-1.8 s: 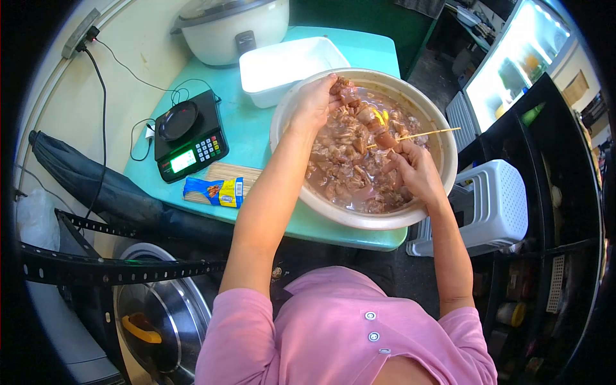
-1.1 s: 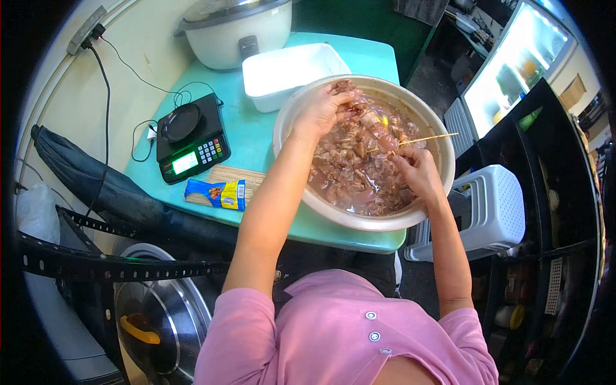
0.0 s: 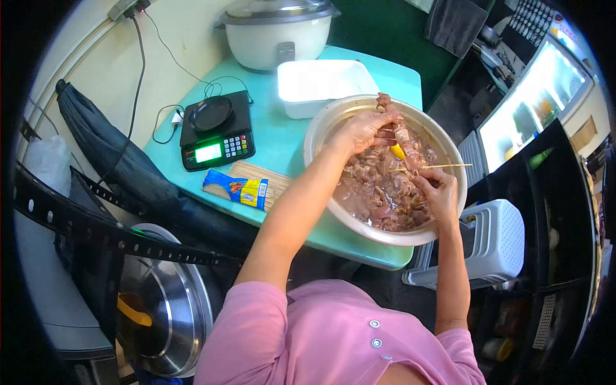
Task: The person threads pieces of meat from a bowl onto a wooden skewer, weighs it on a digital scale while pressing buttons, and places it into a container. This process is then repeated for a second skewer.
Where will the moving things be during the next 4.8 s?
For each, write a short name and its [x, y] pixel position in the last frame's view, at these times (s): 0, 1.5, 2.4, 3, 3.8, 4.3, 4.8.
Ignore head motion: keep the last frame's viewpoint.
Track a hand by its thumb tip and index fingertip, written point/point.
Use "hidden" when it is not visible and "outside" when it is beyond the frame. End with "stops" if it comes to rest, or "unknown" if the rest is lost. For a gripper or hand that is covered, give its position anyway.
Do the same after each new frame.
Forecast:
wooden skewer threaded with meat: [401, 134] [213, 95] [211, 108] [210, 109] [211, 108] [209, 109] [308, 57]
left hand: [394, 107]/[398, 116] [396, 149]/[396, 135] [393, 157]/[391, 141] [392, 155]/[387, 135] [396, 156]/[392, 142] stops
right hand: [418, 177]/[419, 174] [247, 92]/[246, 90] [243, 99]/[244, 99] [252, 94]/[250, 96] [243, 103]/[244, 103] [238, 106]/[239, 102] [323, 63]/[330, 66]

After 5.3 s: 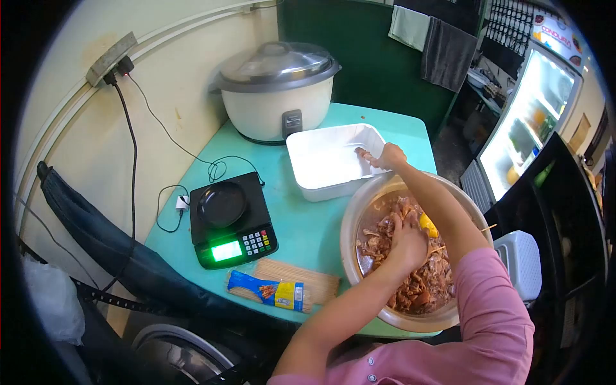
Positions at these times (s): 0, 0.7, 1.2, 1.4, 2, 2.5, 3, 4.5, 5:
bare wooden skewer: [489, 227] [489, 227] [489, 227] [489, 227] [472, 224] [469, 216] [469, 201] [430, 173] [413, 186]
left hand: [427, 244]/[419, 227] [428, 242]/[422, 225] [411, 235]/[413, 224] [406, 230]/[408, 224] [403, 218]/[402, 214] [408, 220]/[406, 214] [407, 222]/[404, 217] [411, 230]/[409, 221] [411, 228]/[409, 223]
right hand: [363, 154]/[385, 157] [383, 165]/[382, 160] [427, 175]/[425, 173] [456, 218]/[453, 215] [491, 239]/[486, 234] [483, 240]/[477, 229] [478, 236]/[470, 230] [464, 196]/[459, 188] [457, 170]/[453, 170]

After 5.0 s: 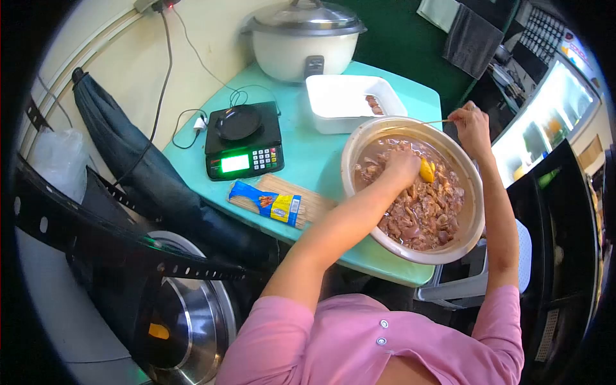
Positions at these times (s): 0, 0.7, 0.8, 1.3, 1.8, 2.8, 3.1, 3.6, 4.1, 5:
bare wooden skewer: [414, 124] [390, 112] [408, 112] [423, 108] stops
skewer pack with blue and yellow label: [274, 205] [274, 205] [274, 205] [274, 205] [274, 205] [274, 205] [271, 205] [283, 190] [295, 212] [281, 187]
right hand: [455, 117]/[452, 117] [426, 98]/[420, 99] [442, 93]/[438, 95] [365, 108]/[355, 97] [347, 258]/[342, 249] [290, 211]/[295, 186] [275, 213]/[273, 195] [287, 201]/[288, 195] [279, 210]/[287, 202] [295, 194]/[297, 162]

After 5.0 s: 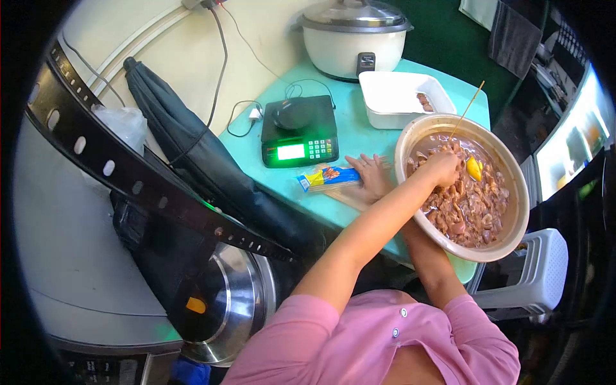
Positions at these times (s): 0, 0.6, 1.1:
skewer pack with blue and yellow label: [335, 176] [371, 143] [373, 159]
right hand: [349, 184]/[352, 152] [373, 155]/[383, 149] [378, 195]/[388, 178]

